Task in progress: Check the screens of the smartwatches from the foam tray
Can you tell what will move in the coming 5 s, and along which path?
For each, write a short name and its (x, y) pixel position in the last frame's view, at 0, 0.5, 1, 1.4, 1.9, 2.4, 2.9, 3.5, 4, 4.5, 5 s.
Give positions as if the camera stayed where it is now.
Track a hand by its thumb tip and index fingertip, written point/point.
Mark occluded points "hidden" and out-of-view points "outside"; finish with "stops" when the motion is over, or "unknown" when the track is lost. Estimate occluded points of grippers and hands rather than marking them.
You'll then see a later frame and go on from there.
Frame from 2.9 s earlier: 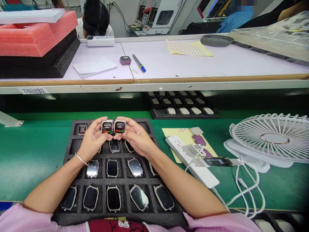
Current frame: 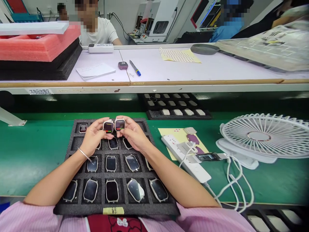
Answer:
silver smartwatch body: (108, 127) (107, 103) (101, 57) (103, 45) (104, 59) (107, 81) (107, 117) (107, 122) (107, 123) (108, 123) (104, 120)
silver smartwatch body: (120, 124) (123, 101) (133, 49) (134, 38) (130, 53) (128, 77) (121, 117) (120, 121) stops
left hand: (108, 131)/(108, 119) (108, 110)/(107, 91) (113, 71)/(104, 24) (116, 58)/(103, 11) (113, 73)/(105, 31) (113, 93)/(108, 59) (114, 125)/(107, 105) (113, 127)/(108, 114) (111, 125)/(108, 115) (111, 124)/(109, 115) (103, 120)/(103, 112)
right hand: (120, 131)/(117, 118) (128, 92)/(119, 91) (132, 68)/(128, 26) (133, 56)/(129, 14) (128, 69)/(126, 34) (128, 92)/(124, 62) (121, 125)/(119, 106) (121, 123)/(117, 113) (120, 127)/(116, 115) (117, 124)/(116, 114) (121, 120)/(119, 114)

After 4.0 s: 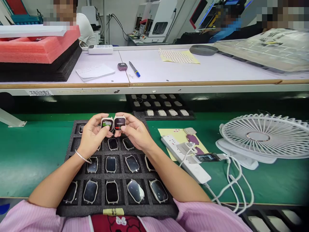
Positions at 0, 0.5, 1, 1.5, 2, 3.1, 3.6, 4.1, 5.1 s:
left hand: (111, 127)/(108, 117) (110, 126)/(109, 117) (103, 121)/(103, 113) (104, 120)/(106, 115) (109, 128)/(107, 115) (111, 128)/(109, 119) (111, 126)/(109, 121) (111, 126)/(108, 119) (111, 124)/(107, 120)
right hand: (119, 128)/(116, 116) (117, 126)/(116, 116) (121, 121)/(119, 115) (118, 123)/(118, 116) (119, 128)/(117, 116) (119, 129)/(116, 118) (118, 122)/(116, 119) (117, 124)/(115, 118) (120, 119)/(116, 118)

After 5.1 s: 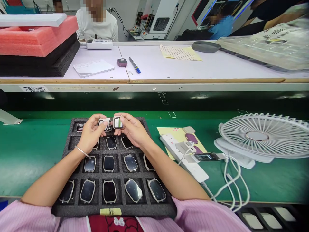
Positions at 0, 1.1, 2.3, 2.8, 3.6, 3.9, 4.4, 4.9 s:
left hand: (109, 123)/(105, 119) (110, 129)/(105, 115) (106, 120)/(104, 118) (109, 130)/(107, 114) (109, 122)/(105, 121) (102, 119)/(104, 117) stops
right hand: (118, 118)/(114, 116) (115, 129)/(115, 113) (115, 128)/(115, 115) (114, 124)/(117, 117) (118, 117)/(118, 120) (116, 121)/(117, 117) (119, 127)/(116, 115) (118, 127)/(116, 115)

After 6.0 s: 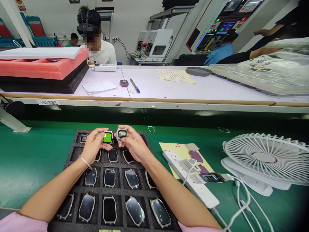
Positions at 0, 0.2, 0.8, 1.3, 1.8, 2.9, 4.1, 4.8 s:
silver smartwatch body: (108, 137) (108, 137) (108, 139) (107, 139) (78, 154) hidden (79, 152) (79, 152)
silver smartwatch body: (122, 134) (122, 134) (123, 136) (120, 138) (144, 139) (138, 140) stops
silver smartwatch body: (98, 157) (98, 157) (98, 157) (98, 157) (98, 157) (95, 135) (99, 141) (98, 141)
silver smartwatch body: (113, 155) (113, 155) (113, 155) (113, 155) (113, 155) (115, 147) (111, 144) (110, 145)
left hand: (108, 133)/(107, 129) (106, 132)/(107, 129) (108, 133)/(108, 131) (114, 145)/(110, 131) (79, 157)/(80, 148) (102, 138)/(101, 133) (104, 143)/(102, 136) (105, 143)/(102, 135)
right hand: (121, 140)/(119, 128) (121, 139)/(119, 128) (120, 134)/(120, 130) (123, 136)/(117, 129) (140, 143)/(139, 133) (109, 150)/(110, 148) (111, 148)/(107, 138) (114, 147)/(105, 136)

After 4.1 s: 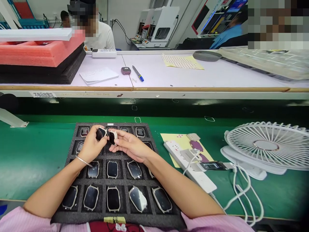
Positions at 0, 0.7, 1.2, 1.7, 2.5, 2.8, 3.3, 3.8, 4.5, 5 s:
silver smartwatch body: (100, 134) (100, 135) (100, 135) (100, 135) (100, 135) (100, 136) (101, 136) (101, 136) (106, 134) (107, 135)
silver smartwatch body: (113, 137) (112, 138) (113, 138) (114, 138) (114, 136) (114, 137) (114, 137) (114, 137) (118, 133) (119, 134)
left hand: (106, 137)/(103, 129) (106, 136)/(103, 128) (107, 135)/(104, 128) (106, 137)/(104, 129) (106, 138)/(104, 130) (106, 138)/(104, 130) (107, 138)/(104, 129) (109, 137)/(105, 130) (107, 130)/(106, 125) (108, 135)/(106, 128)
right hand: (113, 141)/(108, 131) (116, 141)/(107, 129) (117, 140)/(108, 129) (117, 140)/(108, 128) (118, 140)/(109, 128) (118, 140)/(109, 128) (118, 140)/(109, 129) (118, 140)/(109, 128) (120, 130)/(115, 125) (117, 138)/(115, 128)

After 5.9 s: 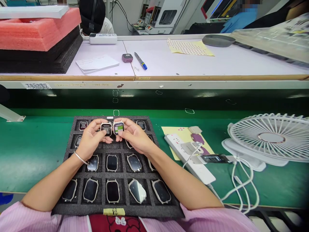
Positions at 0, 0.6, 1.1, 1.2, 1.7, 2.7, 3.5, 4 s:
silver smartwatch body: (106, 130) (108, 131) (108, 130) (107, 131) (107, 130) (81, 149) (106, 125) (106, 126)
left hand: (109, 131)/(106, 123) (107, 129)/(107, 124) (108, 131)/(107, 124) (108, 130)/(107, 124) (110, 131)/(107, 124) (92, 180)/(82, 124) (111, 132)/(105, 115) (109, 132)/(106, 118)

